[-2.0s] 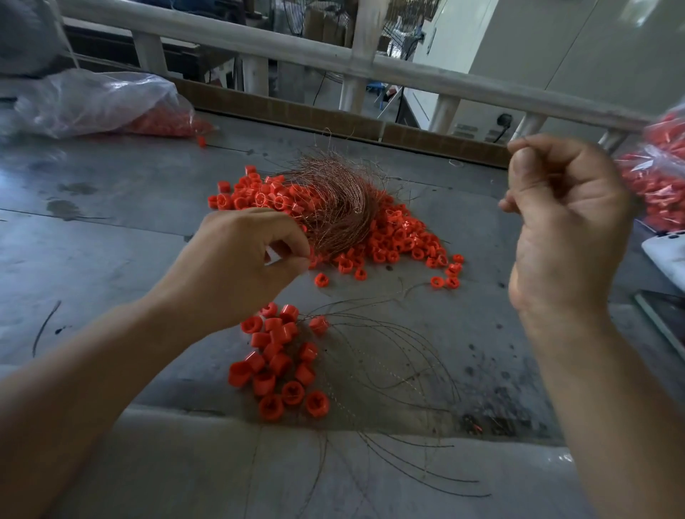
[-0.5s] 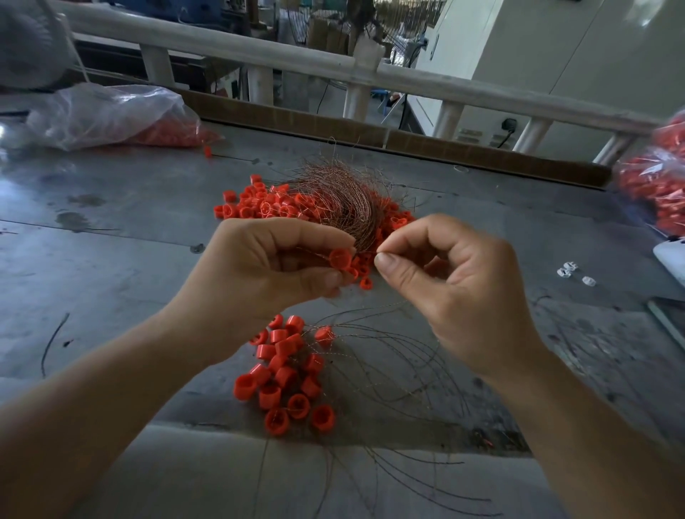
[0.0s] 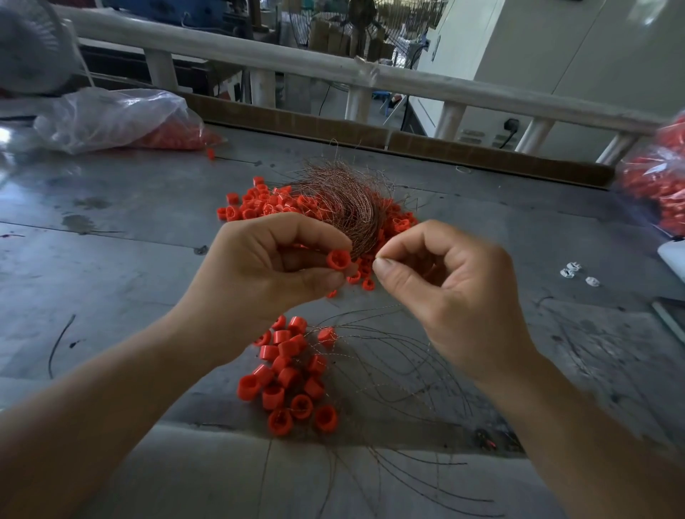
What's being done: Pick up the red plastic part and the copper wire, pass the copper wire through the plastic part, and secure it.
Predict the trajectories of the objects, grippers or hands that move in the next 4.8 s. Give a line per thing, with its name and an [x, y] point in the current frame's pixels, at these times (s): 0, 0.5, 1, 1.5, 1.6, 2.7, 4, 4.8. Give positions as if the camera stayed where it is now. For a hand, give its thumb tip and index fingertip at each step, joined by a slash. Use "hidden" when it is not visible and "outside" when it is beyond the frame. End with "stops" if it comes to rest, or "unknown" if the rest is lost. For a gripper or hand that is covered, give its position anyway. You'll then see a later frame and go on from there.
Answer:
red plastic cap: [338, 260] [341, 262] [351, 253] [348, 254] [348, 254] [354, 274] [343, 268] [342, 269]
thin copper wire: [364, 260] [364, 270] [376, 258] [376, 260] [376, 260] [368, 293] [363, 311] [355, 316]
small red plastic insert: hidden hidden hidden hidden hidden hidden [423, 238] [364, 263]
left hand: [345, 291]/[353, 251] [355, 296]/[364, 252] [341, 278]/[363, 230] [337, 278]/[360, 229] [336, 277]/[359, 229] [337, 290]/[369, 265] [343, 289]/[357, 259] [332, 290]/[363, 259]
right hand: [371, 261]/[369, 270] [368, 269]/[368, 280] [383, 260]/[382, 272] [383, 259]/[382, 270] [383, 260]/[382, 271] [345, 299]/[347, 303] [417, 237]/[409, 228] [359, 278]/[354, 251]

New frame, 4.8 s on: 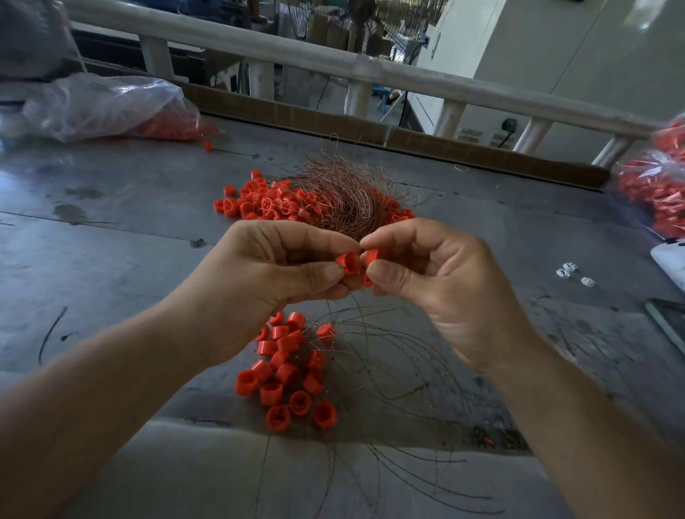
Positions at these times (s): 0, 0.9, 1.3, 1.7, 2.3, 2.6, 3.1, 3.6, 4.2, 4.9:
red plastic cap: [348, 263] [344, 270] [346, 274] [349, 280] [357, 283] [360, 296] [358, 293] [342, 277] hidden hidden
thin copper wire: [360, 310] [346, 315] [342, 319] hidden hidden hidden hidden hidden [360, 239] [375, 314]
small red plastic insert: [369, 258] [356, 267] [356, 271] [355, 278] [359, 280] [361, 293] [358, 291] [338, 274] hidden hidden
left hand: [337, 284]/[368, 253] [341, 288]/[363, 258] [348, 292]/[367, 261] [352, 299]/[374, 269] [358, 337]/[377, 280] [350, 308]/[376, 260] [389, 332]/[385, 207] [339, 260]/[372, 214] [283, 224]/[310, 201] [315, 332]/[333, 287]
right hand: [364, 273]/[359, 245] [346, 282]/[347, 251] [346, 282]/[347, 248] [346, 288]/[345, 256] [347, 290]/[349, 265] [339, 303]/[328, 278] [341, 292]/[338, 291] [348, 276]/[330, 240] [394, 255]/[410, 276] [418, 322]/[430, 336]

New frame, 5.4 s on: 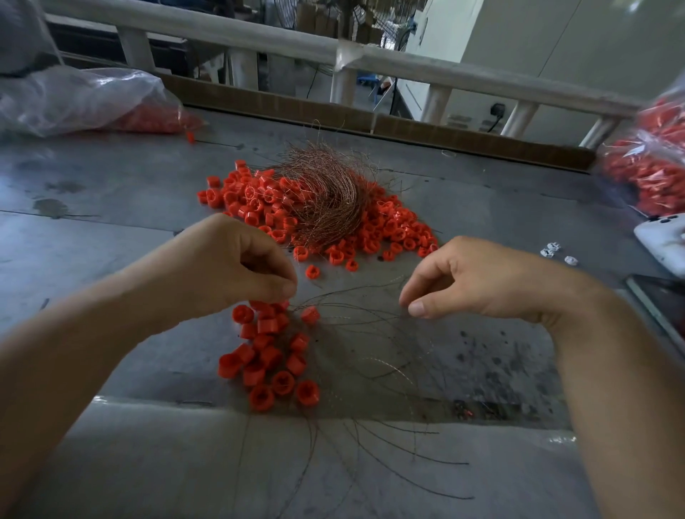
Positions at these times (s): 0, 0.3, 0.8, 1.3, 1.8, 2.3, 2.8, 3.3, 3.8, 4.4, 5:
thin copper wire: hidden hidden hidden hidden hidden hidden hidden hidden hidden [387, 130] [330, 229]
left hand: [296, 296]/[311, 277] [288, 272]/[298, 271] [255, 230]/[267, 206] [259, 205]/[260, 195] [321, 255]/[323, 245] [319, 252]/[322, 242] [322, 254]/[326, 246] [319, 258]/[323, 243] [326, 259]/[331, 246] [328, 260]/[332, 250] [319, 262]/[326, 219]
right hand: [400, 314]/[393, 310] [404, 296]/[398, 297] [416, 227]/[418, 240] [402, 237]/[405, 249] [372, 241]/[375, 242] [346, 205]/[342, 179] [339, 214]/[341, 190] [366, 181]/[363, 163] [350, 209]/[342, 206] [405, 118]/[393, 103] [329, 223]/[326, 220]

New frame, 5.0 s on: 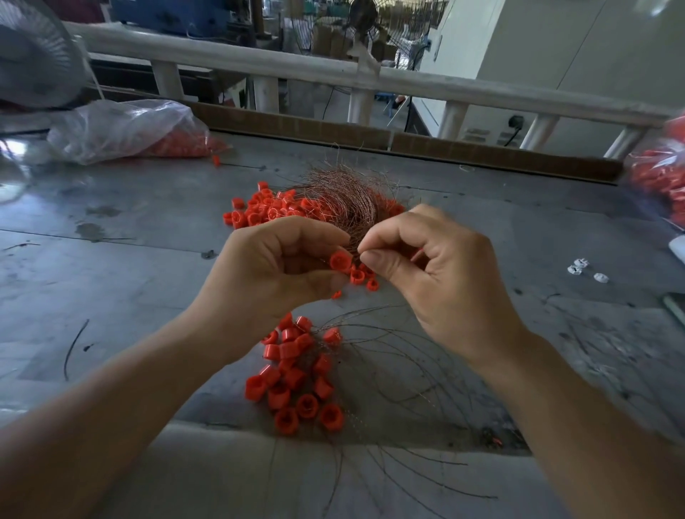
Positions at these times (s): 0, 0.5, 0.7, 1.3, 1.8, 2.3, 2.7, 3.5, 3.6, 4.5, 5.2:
red plastic cap: [340, 261] [332, 260] [338, 256] [336, 257] [353, 252] [349, 254] [355, 266] [354, 266] [354, 266] [354, 276] [342, 273]
thin copper wire: [356, 256] [365, 243] [368, 244] [354, 264] [368, 256] [367, 263] [371, 279] [381, 312] [382, 312] [375, 317] [360, 313]
small red plastic insert: hidden hidden hidden hidden hidden hidden hidden hidden hidden [387, 252] [351, 271]
left hand: [347, 290]/[353, 247] [347, 294]/[359, 244] [342, 280]/[354, 244] [348, 290]/[349, 252] [346, 276]/[366, 243] [337, 280]/[364, 246] [342, 287]/[371, 262] [340, 289]/[367, 263] [343, 290]/[369, 261] [340, 294]/[373, 267] [341, 292]/[352, 261]
right hand: [356, 250]/[352, 248] [367, 241]/[374, 230] [367, 242]/[377, 231] [343, 269]/[361, 260] [358, 258]/[379, 249] [364, 260]/[380, 248] [356, 283]/[380, 263] [405, 275]/[401, 264] [404, 274]/[401, 269] [383, 256]/[374, 245] [341, 282]/[341, 248]

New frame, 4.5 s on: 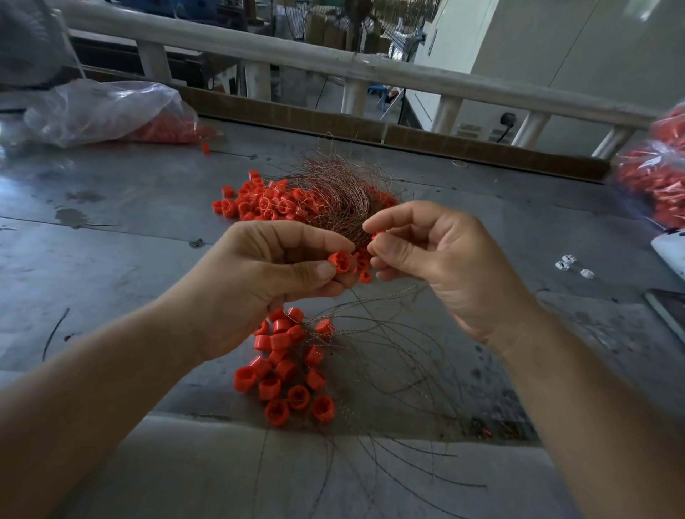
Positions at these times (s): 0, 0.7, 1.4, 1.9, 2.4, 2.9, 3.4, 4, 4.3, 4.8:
red plastic cap: [341, 262] [328, 259] [328, 263] [328, 264] [333, 277] [337, 281] [322, 280] [303, 329] [294, 352] [294, 352]
thin copper wire: [362, 304] [347, 299] hidden hidden hidden hidden hidden [332, 274] [338, 318] hidden
small red plastic insert: [376, 239] [338, 258] [333, 262] [331, 264] [335, 277] [338, 280] [322, 280] hidden hidden hidden
left hand: [327, 280]/[360, 253] [328, 278]/[339, 248] [324, 275]/[347, 250] [320, 283]/[347, 261] [328, 296]/[349, 265] [347, 308]/[353, 214] [347, 285]/[347, 217] [300, 285]/[306, 252] [304, 290]/[302, 286] [275, 244]/[293, 224]
right hand: [372, 242]/[362, 232] [329, 269]/[329, 234] [333, 268]/[332, 239] [327, 273]/[330, 252] [318, 287]/[307, 240] [329, 285]/[323, 278] [300, 302]/[306, 253] [338, 280]/[344, 289] [332, 316]/[337, 322] [354, 273]/[364, 284]

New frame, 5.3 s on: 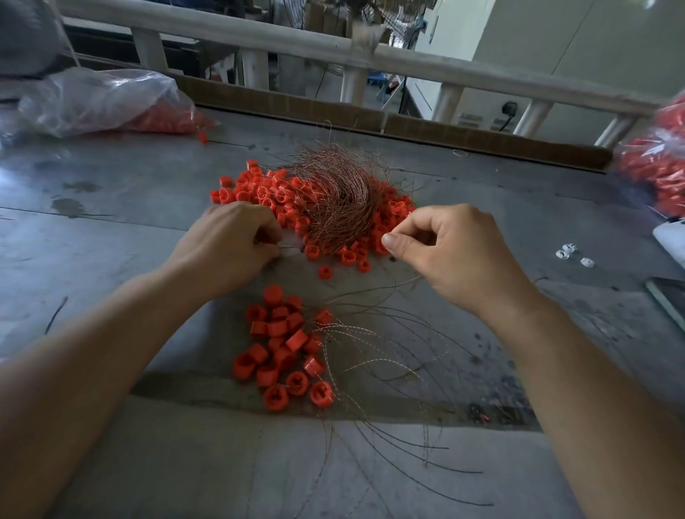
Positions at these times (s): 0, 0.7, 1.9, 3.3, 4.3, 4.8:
red plastic cap: hidden hidden [286, 241] [330, 227] [332, 222] [340, 237]
thin copper wire: hidden hidden [329, 244] [349, 234] [357, 231] [368, 264]
left hand: [278, 241]/[280, 233] [254, 229]/[269, 228] [324, 247]/[333, 248] [331, 251]/[345, 218] [340, 260]/[352, 210] [327, 258]/[358, 228]
right hand: [377, 233]/[383, 248] [368, 243]/[373, 252] [335, 250]/[329, 239] [352, 228]/[352, 230] [354, 236]/[362, 222] [385, 217]/[400, 213]

